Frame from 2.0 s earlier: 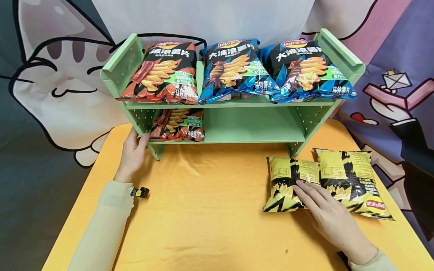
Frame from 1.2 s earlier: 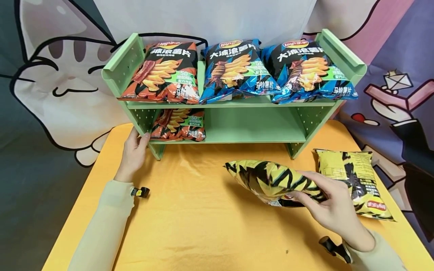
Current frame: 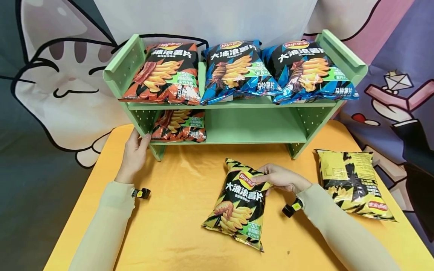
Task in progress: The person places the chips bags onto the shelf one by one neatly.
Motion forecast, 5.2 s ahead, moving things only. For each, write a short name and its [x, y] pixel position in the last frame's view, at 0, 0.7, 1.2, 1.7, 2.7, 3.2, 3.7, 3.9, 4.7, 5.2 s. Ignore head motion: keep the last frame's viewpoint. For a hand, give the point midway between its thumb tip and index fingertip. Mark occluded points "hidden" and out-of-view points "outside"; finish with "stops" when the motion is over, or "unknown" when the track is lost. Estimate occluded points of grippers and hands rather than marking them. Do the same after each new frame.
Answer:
yellow and black chips bag: [239, 205] [239, 201] [239, 200] [235, 201] [234, 200] [246, 185] [255, 148] [253, 138] [235, 125] [227, 124]
right hand: [251, 181] [256, 165] [257, 189] [245, 194] [244, 188] [259, 173] [273, 138] [269, 126] [246, 107] [235, 109]

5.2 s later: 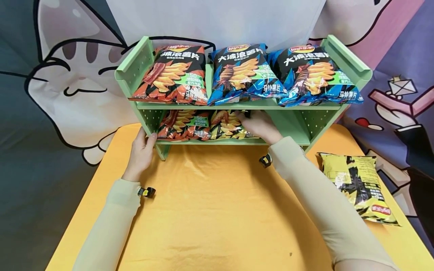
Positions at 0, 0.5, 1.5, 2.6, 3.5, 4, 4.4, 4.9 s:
yellow and black chips bag: [355, 186] [355, 186] [355, 186] [350, 182] [340, 183] [337, 202] [299, 194] [252, 187]
right hand: [240, 110] [242, 110] [284, 153] [336, 199] [346, 193] [343, 191] [316, 191] [268, 177]

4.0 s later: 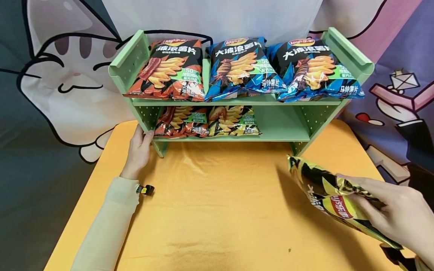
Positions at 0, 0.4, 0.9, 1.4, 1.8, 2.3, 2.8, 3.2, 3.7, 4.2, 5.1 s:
yellow and black chips bag: [336, 200] [298, 191] [251, 184] [235, 181] [234, 180] [235, 180] [235, 180] [232, 180] [221, 175] [210, 174] [234, 195]
right hand: [343, 188] [315, 188] [267, 174] [250, 169] [254, 157] [277, 162] [268, 186] [254, 178] [232, 164] [220, 162] [244, 180]

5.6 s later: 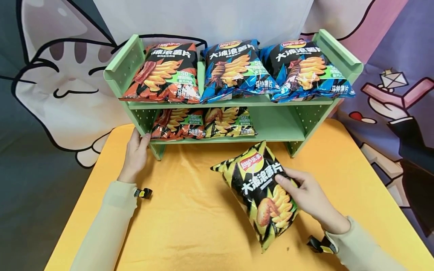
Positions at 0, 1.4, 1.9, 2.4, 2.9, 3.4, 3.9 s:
yellow and black chips bag: [262, 193] [280, 129] [275, 125] [272, 124] stops
right hand: [273, 174] [303, 112] [296, 86] [291, 92] [289, 103] [288, 110] unknown

